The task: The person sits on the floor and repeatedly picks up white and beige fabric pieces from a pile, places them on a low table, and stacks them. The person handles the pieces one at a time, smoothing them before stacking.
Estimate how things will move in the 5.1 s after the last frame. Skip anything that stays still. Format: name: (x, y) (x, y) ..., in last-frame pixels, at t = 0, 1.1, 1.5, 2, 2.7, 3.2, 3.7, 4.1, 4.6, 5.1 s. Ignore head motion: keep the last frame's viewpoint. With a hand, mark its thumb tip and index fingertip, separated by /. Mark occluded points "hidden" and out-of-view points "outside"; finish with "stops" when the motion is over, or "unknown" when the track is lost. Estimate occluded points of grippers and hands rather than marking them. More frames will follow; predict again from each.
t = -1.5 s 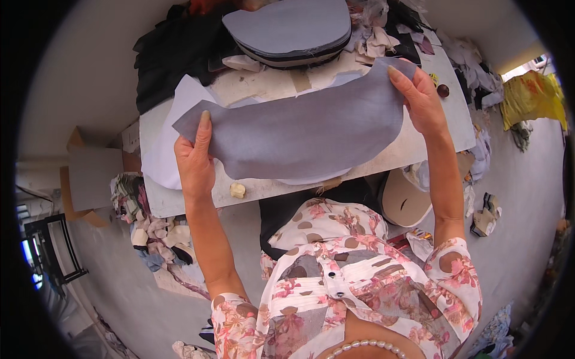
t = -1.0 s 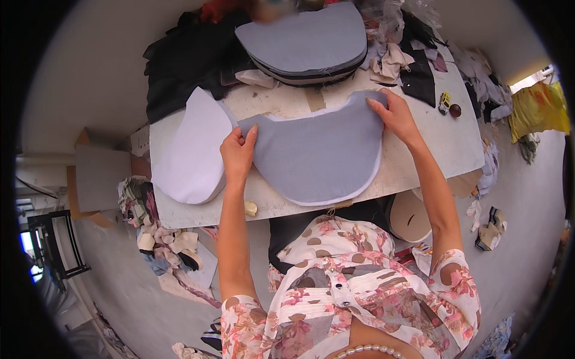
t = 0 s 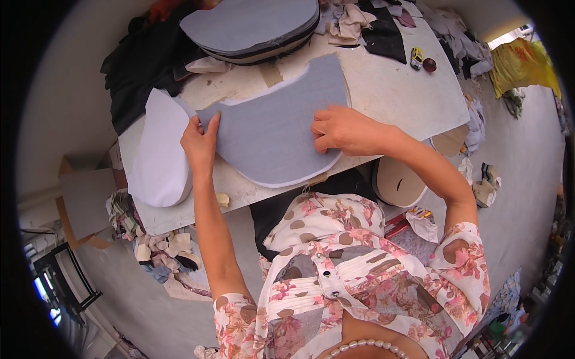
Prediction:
grey curved fabric piece: (280, 133) (247, 160) (247, 160) (247, 160) (247, 160) (247, 160) (247, 160) hidden hidden hidden
thin white interfacing sheet: (162, 151) (162, 151) (165, 155) (163, 153) (189, 127) (252, 160) (290, 172) (282, 136) stops
left hand: (217, 114)/(206, 124) (179, 143)/(176, 123) (130, 206)/(137, 196) (162, 187)/(146, 181) (145, 206)/(189, 148) (208, 162)/(200, 160) (207, 170)/(203, 163) (217, 129)/(218, 131) (216, 127)/(213, 129) (259, 136)/(236, 106)
right hand: (332, 145)/(329, 150) (229, 120)/(230, 115) (175, 178)/(176, 171) (172, 152)/(176, 149) (230, 132)/(225, 129) (230, 151)/(196, 122) (360, 115)/(367, 106) (335, 82)/(335, 77) (331, 80)/(333, 56) (303, 108)/(301, 74)

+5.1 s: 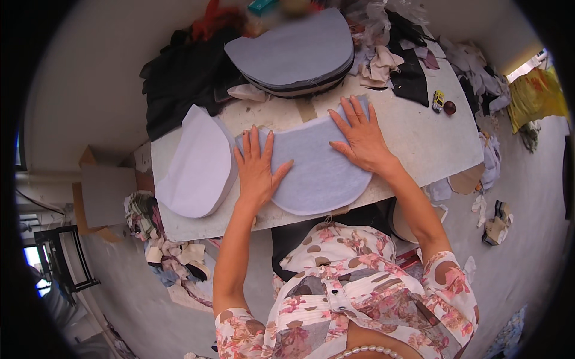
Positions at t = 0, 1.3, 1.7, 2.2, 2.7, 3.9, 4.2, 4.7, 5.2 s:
grey curved fabric piece: (292, 52) (281, 87) (280, 108) (309, 166) (311, 166) (304, 174) stops
left hand: (289, 165)/(270, 134) (233, 104)/(229, 92) (188, 133)/(190, 120) (218, 163)/(227, 153) (250, 148)/(245, 151) (245, 170)/(228, 147) (163, 198)/(164, 196) (183, 198)/(169, 195) (176, 201)/(217, 173)
right hand: (332, 144)/(332, 111) (313, 71)/(298, 62) (370, 60)/(366, 59) (395, 100)/(381, 103) (367, 112)/(368, 115) (298, 142)/(296, 127) (206, 190)/(205, 184) (203, 178)/(207, 177) (226, 165)/(226, 162)

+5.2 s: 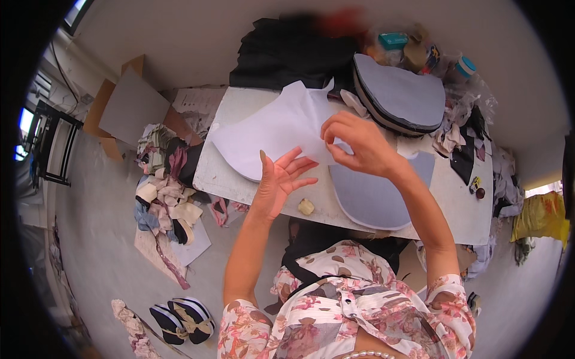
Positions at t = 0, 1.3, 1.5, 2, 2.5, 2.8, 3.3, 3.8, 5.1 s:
thin white interfacing sheet: (310, 126) (374, 173) (391, 198) (377, 187) (375, 186) (381, 188) stops
grey curved fabric piece: (402, 92) (402, 92) (402, 92) (402, 92) (402, 92) (402, 92) (402, 92) (404, 92) (405, 178)
left hand: (257, 150)/(301, 149) (278, 157)/(279, 151) (312, 167)/(312, 164) (330, 150)/(324, 155) (330, 148)/(321, 144) (351, 181)/(352, 147) (356, 172)/(352, 137) (355, 107)/(361, 115) (318, 126)/(323, 122)
right hand: (332, 146)/(333, 144) (429, 171)/(421, 176) (450, 188)/(440, 189) (425, 172)/(422, 175) (415, 170)/(424, 167) (399, 180)/(411, 156) (405, 133)/(412, 125) (389, 115)/(389, 116) (469, 165)/(458, 162)

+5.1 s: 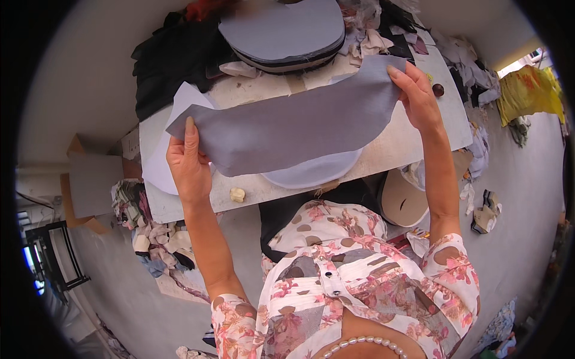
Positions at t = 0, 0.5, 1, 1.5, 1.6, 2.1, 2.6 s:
grey curved fabric piece: (292, 127) (298, 137) stops
thin white interfacing sheet: (164, 153) (164, 153) (164, 153) (164, 153) (164, 153) (164, 153) (174, 147)
left hand: (187, 126)/(195, 117) (227, 118)/(231, 121) (239, 115)/(230, 126) (276, 151)/(261, 113) (277, 152)/(263, 114) (197, 147)/(190, 141) (151, 184)/(155, 181)
right hand: (392, 66)/(378, 69) (364, 82)/(363, 91) (348, 87)/(358, 85) (326, 122)/(324, 90) (326, 122)/(324, 91) (269, 143)/(270, 136) (188, 172)/(188, 166)

